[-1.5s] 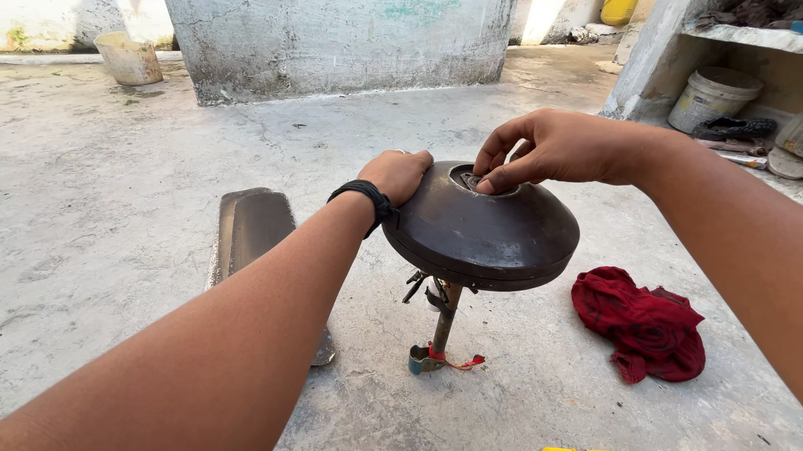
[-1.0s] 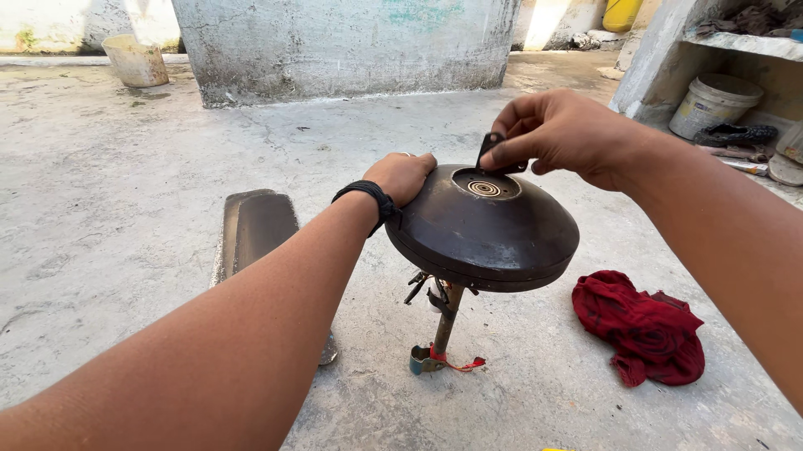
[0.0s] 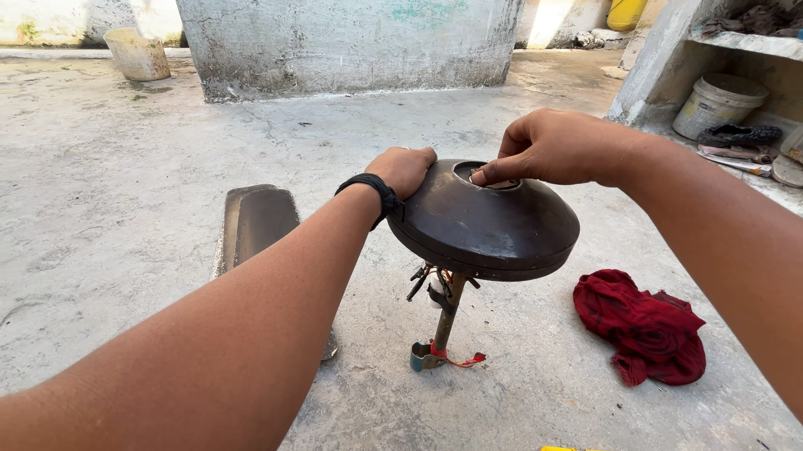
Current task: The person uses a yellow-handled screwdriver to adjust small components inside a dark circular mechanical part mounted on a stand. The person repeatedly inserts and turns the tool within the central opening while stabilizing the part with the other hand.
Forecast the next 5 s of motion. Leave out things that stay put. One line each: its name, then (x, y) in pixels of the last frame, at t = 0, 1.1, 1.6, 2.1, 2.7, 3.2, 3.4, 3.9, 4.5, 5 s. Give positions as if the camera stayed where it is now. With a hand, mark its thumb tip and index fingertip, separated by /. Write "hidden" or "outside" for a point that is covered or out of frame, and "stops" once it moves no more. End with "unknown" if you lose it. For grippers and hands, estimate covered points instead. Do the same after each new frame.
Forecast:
dark round ceiling fan motor with rod: (484, 222) (484, 221) (484, 220) (486, 223) (469, 226) (454, 230) (457, 227) (458, 222) (467, 227) (467, 229)
small triangular metal plate: (481, 179) (490, 182) (490, 182) (489, 179) (473, 181) (459, 183) (459, 181) stops
left hand: (426, 163)/(433, 173) (426, 165)/(433, 171) (426, 167)/(432, 172) (426, 167)/(433, 170) (494, 199)/(452, 173) (472, 218)/(443, 161) (470, 218)/(443, 157) (464, 209)/(431, 160) (456, 215)/(446, 155) (456, 214)/(443, 152)
right hand: (477, 184)/(510, 177) (470, 181)/(502, 177) (471, 181)/(504, 175) (516, 166)/(504, 154) (504, 187)/(479, 160) (539, 205)/(533, 213) (524, 239)/(527, 247) (511, 274)/(514, 273) (489, 276)/(494, 271) (485, 294)/(493, 289)

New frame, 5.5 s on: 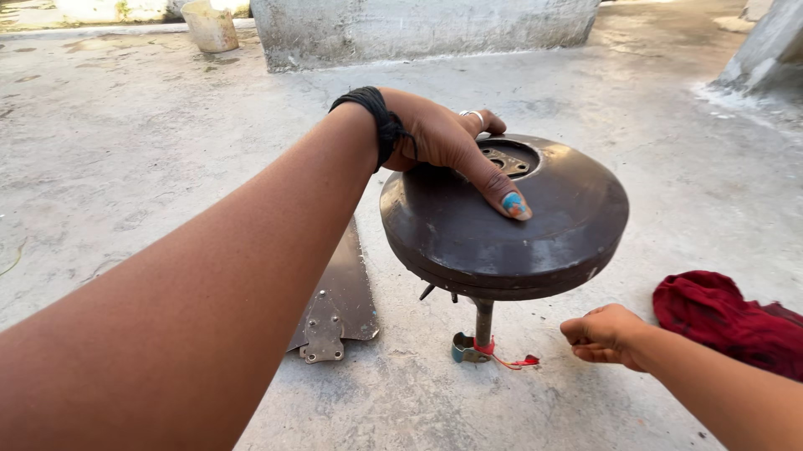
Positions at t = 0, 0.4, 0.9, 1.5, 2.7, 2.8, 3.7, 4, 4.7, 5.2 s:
small triangular metal plate: (503, 162) (511, 168) (518, 173) (502, 155) (518, 157) (520, 159) (521, 169) (533, 173) (533, 169) hidden
yellow-handled knife: outside outside outside (657, 387) (598, 329) stops
small dark screw: hidden hidden hidden hidden (549, 139) (551, 142) (501, 143) stops
left hand: (510, 210)/(496, 130) (520, 213)/(493, 137) (525, 215)/(484, 139) (516, 196)/(471, 141) (533, 200)/(481, 133) (532, 200)/(482, 137) (529, 218)/(494, 141) (542, 223)/(520, 170) (540, 215)/(531, 165) (542, 213)/(531, 169)
right hand: (562, 329)/(570, 335) (595, 362)/(599, 361) (641, 420)/(629, 416) (638, 374)/(639, 358) (560, 122)/(561, 117) (558, 127)/(556, 123) (520, 137)/(509, 126) (521, 141)/(507, 126) (521, 140)/(501, 129) (514, 139)/(503, 128)

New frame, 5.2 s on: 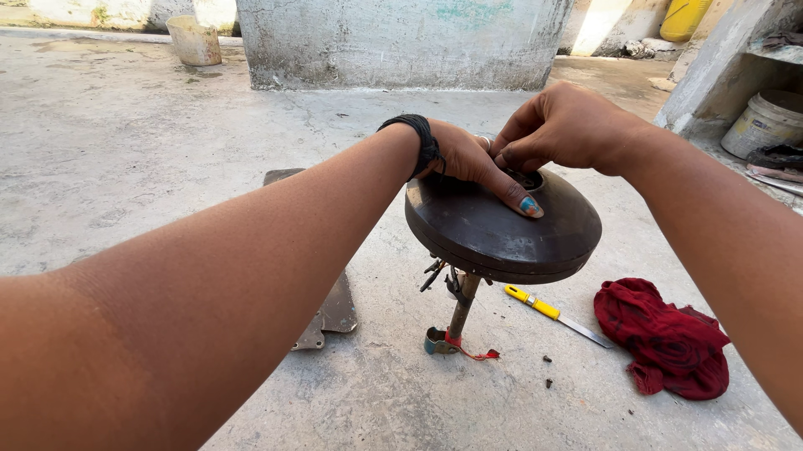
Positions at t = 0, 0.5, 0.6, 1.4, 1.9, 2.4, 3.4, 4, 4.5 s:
right hand: (507, 158)/(498, 149) (506, 160)/(499, 152) (505, 160)/(499, 151) (504, 157)/(512, 154) (502, 156)/(515, 160) (514, 156)/(507, 154) (507, 158)/(507, 155) (509, 162)/(515, 164) (508, 157)/(505, 158)

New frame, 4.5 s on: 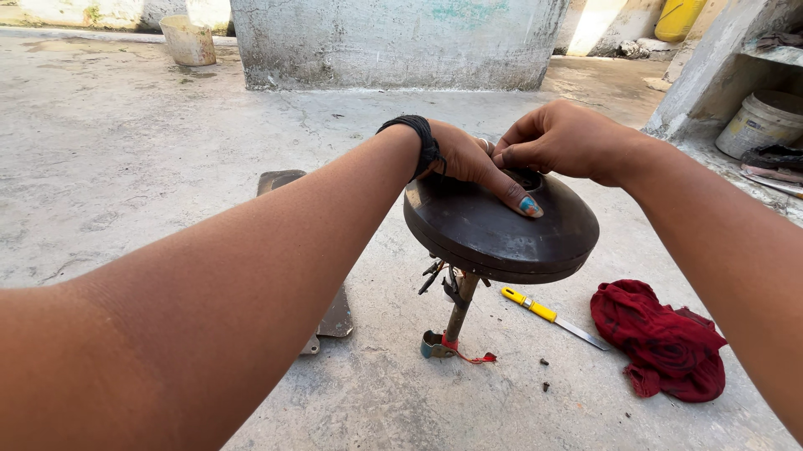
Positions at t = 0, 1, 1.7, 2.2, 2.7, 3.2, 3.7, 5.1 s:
small dark screw: (543, 362) (543, 362) (543, 362) (543, 362) (537, 296) (531, 232) (526, 171) (526, 180)
left hand: (527, 212)/(506, 185) (522, 209)/(504, 191) (525, 210)/(508, 189) (523, 206)/(481, 176) (523, 215)/(484, 173) (525, 217)/(486, 179) (526, 211)/(481, 173) (527, 211)/(480, 179)
right hand: (504, 159)/(500, 159) (504, 160)/(494, 155) (499, 162)/(494, 162) (565, 218)/(568, 230) (553, 374)/(544, 370) (581, 217)/(578, 219) (534, 169)/(527, 166) (521, 173)/(534, 171)

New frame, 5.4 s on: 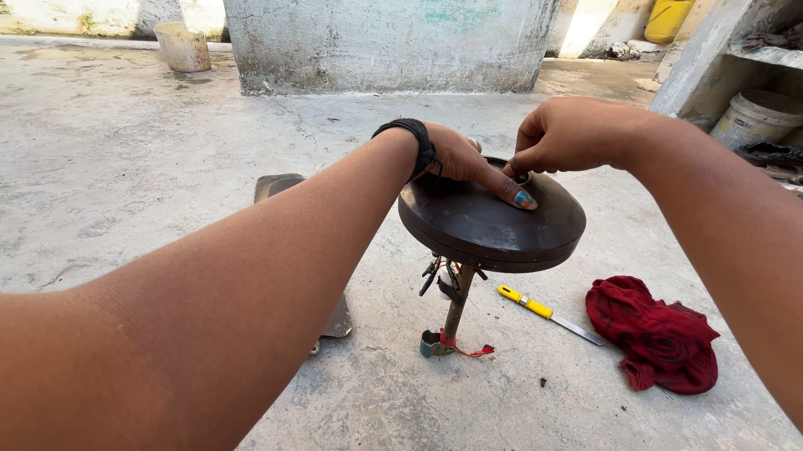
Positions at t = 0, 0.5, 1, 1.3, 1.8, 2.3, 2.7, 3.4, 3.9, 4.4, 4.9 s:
left hand: (520, 207)/(473, 178) (520, 206)/(477, 194) (518, 204)/(476, 190) (519, 204)/(477, 194) (519, 205)/(477, 196) (522, 204)/(477, 195) (521, 204)/(474, 194) (519, 199)/(472, 197) (520, 201)/(475, 195) (522, 203)/(472, 189) (524, 207)/(479, 195)
right hand: (510, 172)/(524, 168) (512, 171)/(520, 169) (520, 167)/(512, 167) (509, 165)/(519, 169) (510, 167)/(520, 172) (508, 165)/(529, 171) (520, 167)/(519, 170) (509, 164)/(515, 168) (512, 166)/(512, 169) (556, 257)/(557, 258) (550, 380)/(546, 382)

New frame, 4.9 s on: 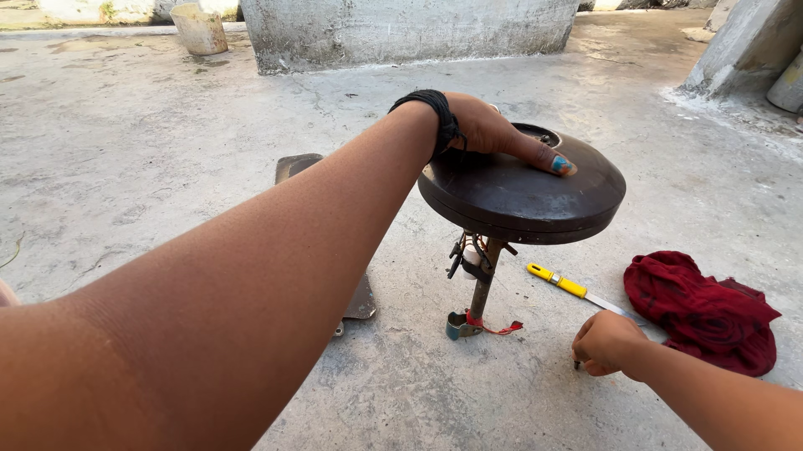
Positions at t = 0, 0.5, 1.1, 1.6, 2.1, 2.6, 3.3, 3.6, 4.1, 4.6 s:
small dark screw: (577, 365) hidden hidden hidden (536, 118) (535, 131) stops
right hand: (581, 355)/(576, 357) (578, 359)/(574, 356) (570, 103)/(572, 105) (521, 120)/(513, 112) (528, 121)/(518, 107) (535, 133)/(521, 126) (540, 134)/(530, 129) (540, 134)/(530, 128) (536, 131)/(534, 124) (544, 132)/(536, 129)

